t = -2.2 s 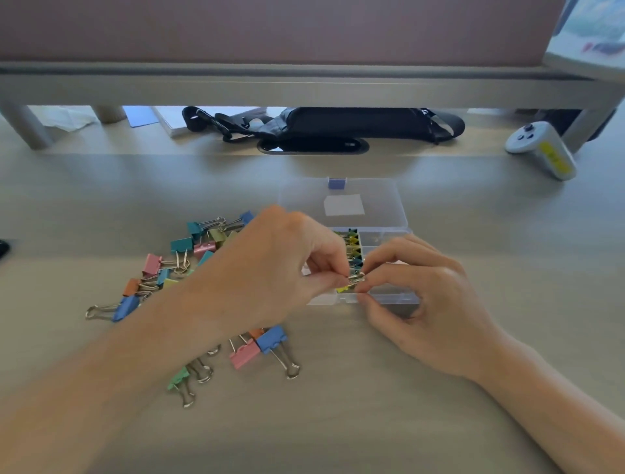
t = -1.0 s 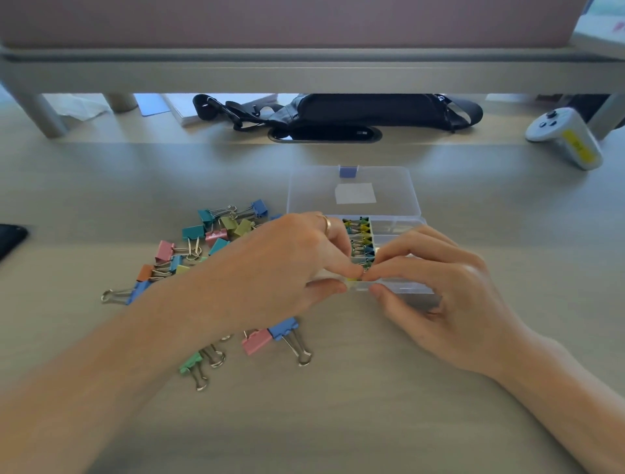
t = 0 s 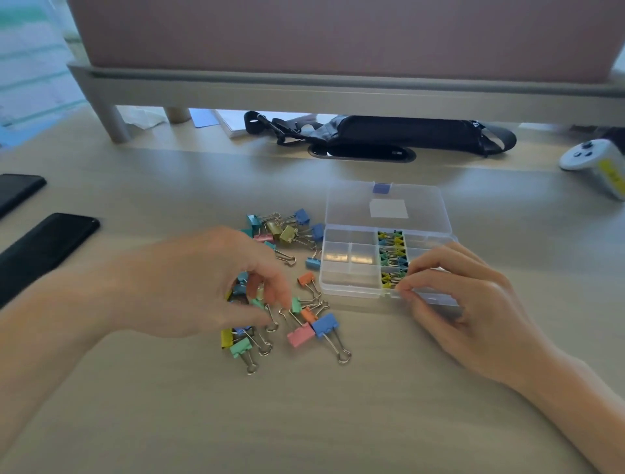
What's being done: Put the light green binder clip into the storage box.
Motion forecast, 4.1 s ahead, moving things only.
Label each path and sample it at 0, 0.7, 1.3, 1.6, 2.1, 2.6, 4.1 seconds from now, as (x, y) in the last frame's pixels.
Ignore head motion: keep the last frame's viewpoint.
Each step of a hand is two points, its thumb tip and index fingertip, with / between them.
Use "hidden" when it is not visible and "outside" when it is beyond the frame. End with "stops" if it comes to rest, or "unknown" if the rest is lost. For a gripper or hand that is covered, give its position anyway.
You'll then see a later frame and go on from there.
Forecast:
light green binder clip: (296, 305) (311, 285) (400, 255) (411, 270) (407, 283) (407, 291) (405, 286)
left hand: (278, 322)/(293, 309) (310, 290)/(323, 274) (399, 257)/(409, 249) (410, 265)/(419, 259) (399, 278)/(406, 278) (389, 287)/(394, 293) (282, 233)/(286, 235)
right hand: (411, 287)/(402, 289) (410, 291)/(402, 290) (421, 281)/(424, 272) (420, 273)/(427, 265) (419, 283)/(420, 278) (424, 284)/(420, 287) (421, 280)/(418, 272)

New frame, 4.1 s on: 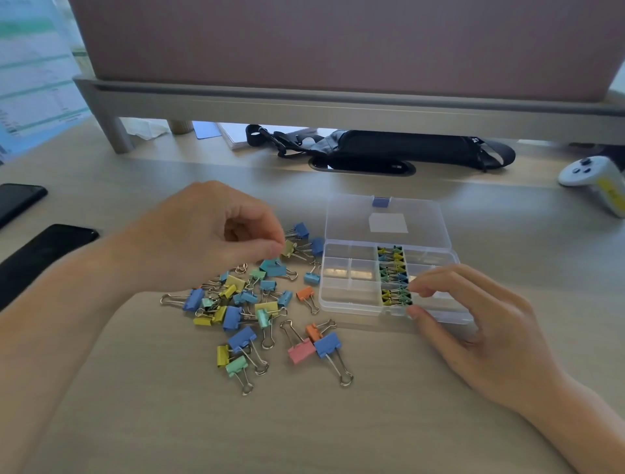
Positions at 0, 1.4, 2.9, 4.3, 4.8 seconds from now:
small light blue binder clip: hidden (426, 269) (425, 283) stops
light green binder clip: (257, 275) (257, 275) (262, 270) (428, 267) (428, 271)
left hand: (281, 250)/(285, 252) (415, 260)/(418, 266) (268, 284)/(262, 263) (437, 271)/(435, 264) (442, 264)/(442, 253)
right hand: (420, 299)/(417, 290) (439, 270)/(441, 264) (432, 286)/(433, 278) (431, 277)/(442, 262) (439, 274)/(449, 254)

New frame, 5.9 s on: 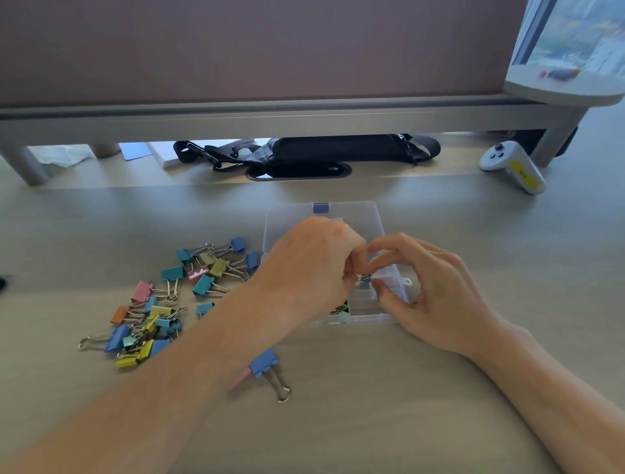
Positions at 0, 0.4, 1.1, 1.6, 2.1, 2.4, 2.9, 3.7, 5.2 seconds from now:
small light blue binder clip: hidden hidden (242, 298) (250, 285) (331, 262) (370, 271) (365, 273) (369, 275) (359, 273)
left hand: (353, 268)/(365, 271) (351, 272)/(359, 256) (241, 303)/(234, 299) (256, 298)/(258, 276) (338, 274)/(333, 263) (371, 276)/(363, 262) (366, 277)/(359, 268) (351, 282)/(366, 286) (160, 269)/(167, 264)
right hand: (377, 285)/(368, 254) (377, 284)/(366, 258) (373, 282)/(363, 264) (374, 283)/(363, 263) (372, 285)/(362, 259) (368, 283)/(371, 249) (373, 279)/(370, 266) (376, 278)/(374, 274) (367, 282)/(365, 287)

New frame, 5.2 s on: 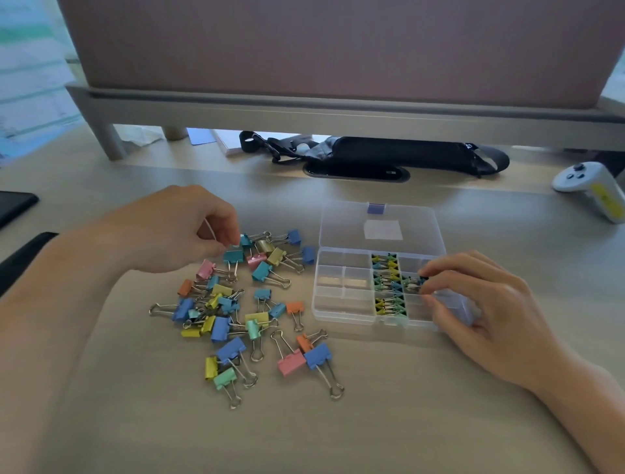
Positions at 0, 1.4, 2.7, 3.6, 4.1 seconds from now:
small yellow binder clip: (213, 302) (231, 300) (417, 287) hidden hidden
left hand: (226, 251)/(235, 247) (240, 313)/(241, 299) (415, 279)/(429, 275) (405, 274)/(421, 292) (400, 267)/(426, 267)
right hand: (429, 292)/(425, 297) (428, 292)/(423, 297) (436, 295)/(423, 292) (432, 294)/(430, 290) (436, 295)/(433, 284)

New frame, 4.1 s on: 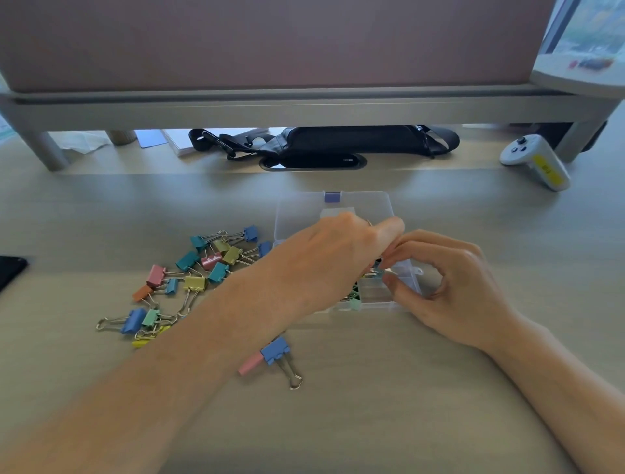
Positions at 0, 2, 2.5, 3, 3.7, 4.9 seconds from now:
small light blue binder clip: (228, 295) (228, 295) (222, 293) (240, 191) (375, 267) (376, 269)
right hand: (391, 276)/(385, 265) (211, 304)/(219, 282) (211, 291)/(220, 281) (238, 203)/(229, 183) (380, 269)/(383, 264) (398, 268)/(383, 269)

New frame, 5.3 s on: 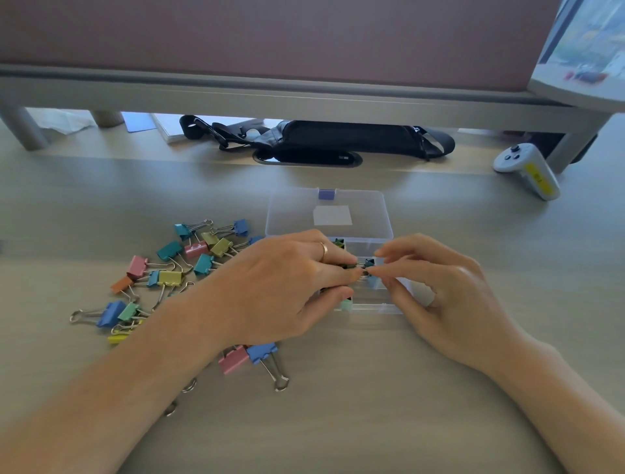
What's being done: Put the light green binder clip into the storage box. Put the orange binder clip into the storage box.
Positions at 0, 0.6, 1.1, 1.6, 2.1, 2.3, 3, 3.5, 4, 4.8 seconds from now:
small light blue binder clip: hidden hidden (220, 307) (220, 307) (222, 300) (235, 259) (314, 264) stops
left hand: (349, 287)/(362, 275) (347, 272)/(366, 263) (206, 222)/(217, 228) (204, 277)/(208, 263) (227, 303)/(218, 294) (236, 269)/(236, 251) (309, 256)/(315, 254) (306, 259)/(310, 241) (312, 256)/(305, 235) (257, 336)/(260, 328)
right hand: (391, 269)/(373, 268) (388, 290)/(365, 264) (386, 291)/(366, 255) (373, 308)/(363, 263) (370, 310)/(362, 265) (369, 308)/(362, 263) (372, 309)/(364, 262) (318, 293)/(317, 237) (317, 301)/(317, 253) (318, 301)/(315, 254)

